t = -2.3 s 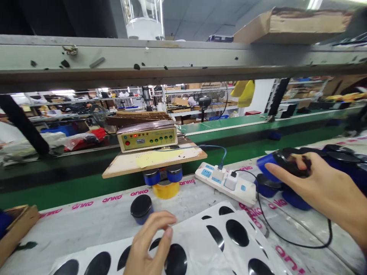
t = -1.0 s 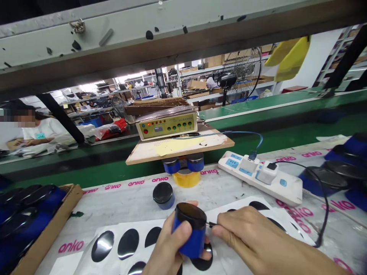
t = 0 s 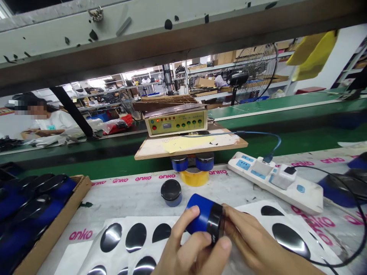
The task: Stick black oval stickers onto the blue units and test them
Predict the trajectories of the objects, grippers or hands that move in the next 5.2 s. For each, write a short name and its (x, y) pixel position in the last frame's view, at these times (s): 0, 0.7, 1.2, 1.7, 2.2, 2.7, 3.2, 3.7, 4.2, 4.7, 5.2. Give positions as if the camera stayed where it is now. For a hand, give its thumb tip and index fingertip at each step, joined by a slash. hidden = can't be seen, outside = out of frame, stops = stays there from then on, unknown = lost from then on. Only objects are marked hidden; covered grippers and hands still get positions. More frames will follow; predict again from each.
blue unit with black top: (205, 217) (208, 218) (194, 195) stops
blue unit with black top: (339, 189) (339, 189) (355, 190) (292, 189) (203, 223) (210, 229) (210, 221) (212, 230) (223, 199) (238, 192) (238, 192)
blue unit with black top: hidden hidden hidden hidden hidden hidden hidden hidden outside (352, 207) (226, 202)
black charging cable: (362, 214) outside outside outside outside outside outside outside outside outside outside
left hand: (206, 232)/(222, 240) (199, 226)/(210, 215) (199, 204)/(197, 185) (225, 245)/(220, 205) (192, 199)/(206, 201) (228, 237)/(204, 206) (208, 232)/(228, 234) (215, 242)/(209, 202) (227, 210)/(229, 188) (305, 259)/(262, 191) (213, 179)/(241, 192)
right hand: (227, 223)/(222, 231) (226, 225)/(226, 236) outside (309, 199)/(338, 197) (237, 232)/(243, 247) (237, 232)/(248, 252) (230, 231)/(229, 244) (229, 241)/(235, 253) outside (361, 214)/(351, 191) (267, 210)/(266, 229)

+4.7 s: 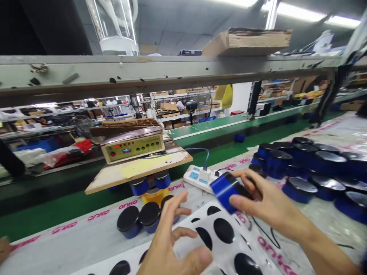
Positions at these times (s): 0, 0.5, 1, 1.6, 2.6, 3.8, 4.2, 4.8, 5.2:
blue unit with black top: (229, 191) (168, 212) (167, 211) (165, 220) (175, 235) (157, 213) (162, 211) (165, 213) (168, 211)
black charging cable: (265, 233) (236, 189) (236, 189) (234, 188) (235, 189) hidden (234, 190) (233, 191) (237, 191)
left hand: (196, 234)/(186, 195) (158, 194)/(179, 199) (154, 193)/(172, 196) (159, 195)/(171, 198) (168, 204)/(179, 208) (150, 192)/(167, 194) (152, 194)/(168, 196) (173, 209)/(162, 191) (173, 216)/(172, 194)
right hand: (228, 194)/(231, 181) (186, 208)/(187, 223) (182, 214)/(183, 226) (186, 221)/(183, 234) (193, 222)/(189, 231) unknown

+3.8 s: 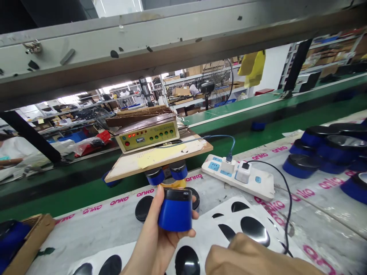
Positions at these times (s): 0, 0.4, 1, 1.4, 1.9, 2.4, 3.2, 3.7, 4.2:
blue unit with black top: (175, 209) (181, 207) (185, 211) (188, 211) (185, 209) (191, 196) (210, 184) stops
blue unit with black top: (300, 166) (300, 166) (300, 166) (300, 166) (300, 166) (300, 166) (218, 213) (193, 204) (198, 206)
black charging cable: hidden (289, 195) (286, 195) (290, 195) (293, 200) (310, 178) (305, 177) (289, 181) (283, 179)
left hand: (167, 187)/(186, 189) (169, 189)/(188, 192) (196, 211)/(180, 186) (196, 217)/(194, 194) (183, 218)/(203, 227) (191, 195)/(191, 168) (207, 191)/(220, 183) (198, 191)/(194, 181) (217, 209)/(195, 184)

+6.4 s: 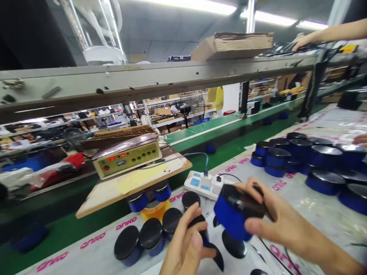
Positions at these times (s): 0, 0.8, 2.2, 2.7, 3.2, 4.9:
blue unit with black top: (238, 212) (175, 234) (177, 256) hidden hidden hidden
blue unit with black top: (278, 157) (278, 157) (278, 157) (277, 161) (195, 237) (170, 222)
black charging cable: (272, 252) (236, 188) (246, 203) (271, 220) (235, 188) (245, 200)
left hand: (194, 229)/(197, 207) (162, 209)/(179, 207) (166, 266)/(173, 223) unknown
right hand: (238, 211)/(251, 204) (199, 227)/(207, 243) (192, 257)/(198, 267) (270, 148)/(280, 148) (205, 245)/(203, 204) (191, 228)/(193, 239)

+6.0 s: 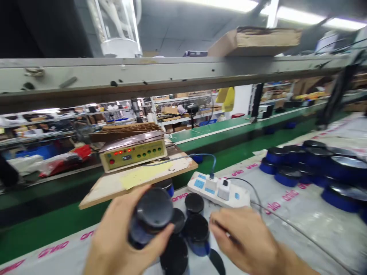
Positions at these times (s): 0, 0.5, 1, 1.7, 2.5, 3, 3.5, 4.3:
blue unit with black top: (151, 215) (179, 237) (214, 264) (214, 264) hidden hidden hidden hidden
blue unit with black top: (276, 155) (282, 155) (212, 203) (176, 231) (179, 233) (181, 235) hidden hidden
blue unit with black top: (288, 176) (288, 176) (288, 176) (288, 176) (288, 176) (288, 176) (288, 176) (192, 214)
black charging cable: (257, 196) (273, 214) (258, 234) (254, 197) (260, 205) (256, 201) (268, 220) (265, 199)
right hand: (216, 215)/(221, 231) (279, 144)/(287, 141) (216, 191)/(229, 185) (208, 232)/(208, 246) (204, 225)/(201, 240) (203, 237)/(202, 247) (257, 152)/(262, 155) (210, 207)/(211, 215)

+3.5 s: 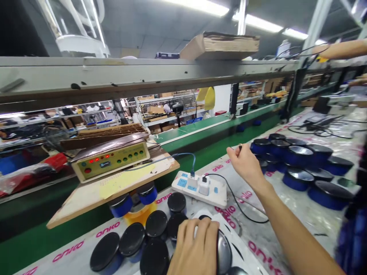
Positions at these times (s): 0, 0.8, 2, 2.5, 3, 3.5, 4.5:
blue unit with black top: (260, 165) (170, 216) (172, 223) (166, 212) (168, 223) (172, 236) (169, 229)
black charging cable: (241, 210) (229, 194) (224, 194) (225, 196) stops
right hand: (230, 149)/(235, 151) (182, 208)/(185, 216) (185, 212)/(181, 222) (182, 216)/(175, 223) (183, 221)/(171, 195) (178, 241)/(168, 215) (182, 223)/(171, 195)

